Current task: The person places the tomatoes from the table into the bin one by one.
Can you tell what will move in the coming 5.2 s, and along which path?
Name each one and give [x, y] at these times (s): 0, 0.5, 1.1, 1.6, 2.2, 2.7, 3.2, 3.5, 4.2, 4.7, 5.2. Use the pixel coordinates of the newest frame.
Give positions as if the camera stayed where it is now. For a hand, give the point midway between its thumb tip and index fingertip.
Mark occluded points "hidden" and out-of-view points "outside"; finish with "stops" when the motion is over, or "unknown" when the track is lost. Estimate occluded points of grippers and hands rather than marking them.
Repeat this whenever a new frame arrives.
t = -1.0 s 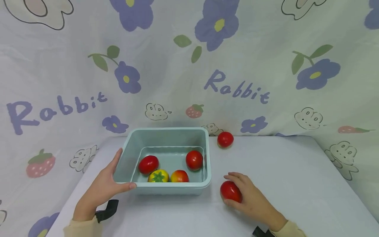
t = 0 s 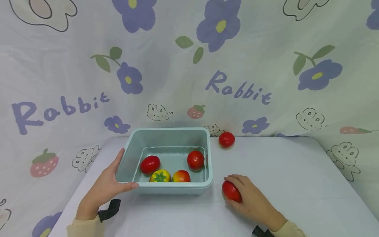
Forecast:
red tomato with yellow top: [233, 191] [233, 182] [232, 170] [232, 161] [224, 156] [213, 156] [203, 158] [200, 160] [193, 175] stops
right hand: [220, 193] [221, 183] [221, 171] [221, 161] [213, 155] [202, 155] [192, 157] [189, 159] [185, 163] [190, 157] [204, 145]

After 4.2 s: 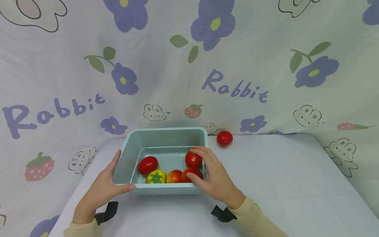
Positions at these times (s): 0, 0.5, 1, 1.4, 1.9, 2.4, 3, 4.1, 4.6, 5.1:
right hand: [182, 163] [187, 158] [201, 145] [210, 139] [216, 134] [219, 129] [220, 131] [218, 131] [216, 132] [215, 130]

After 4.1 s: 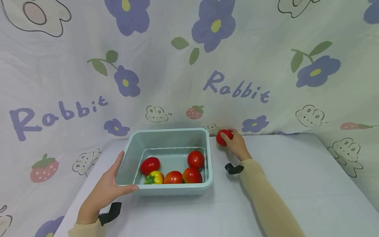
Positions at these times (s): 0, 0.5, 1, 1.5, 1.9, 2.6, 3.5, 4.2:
red tomato with yellow top: [224, 138] [222, 138] [222, 136] [220, 134] [217, 135] [203, 141] [189, 148] [173, 158]
right hand: [220, 132] [217, 132] [217, 130] [215, 129] [211, 130] [196, 139] [183, 149] [182, 152]

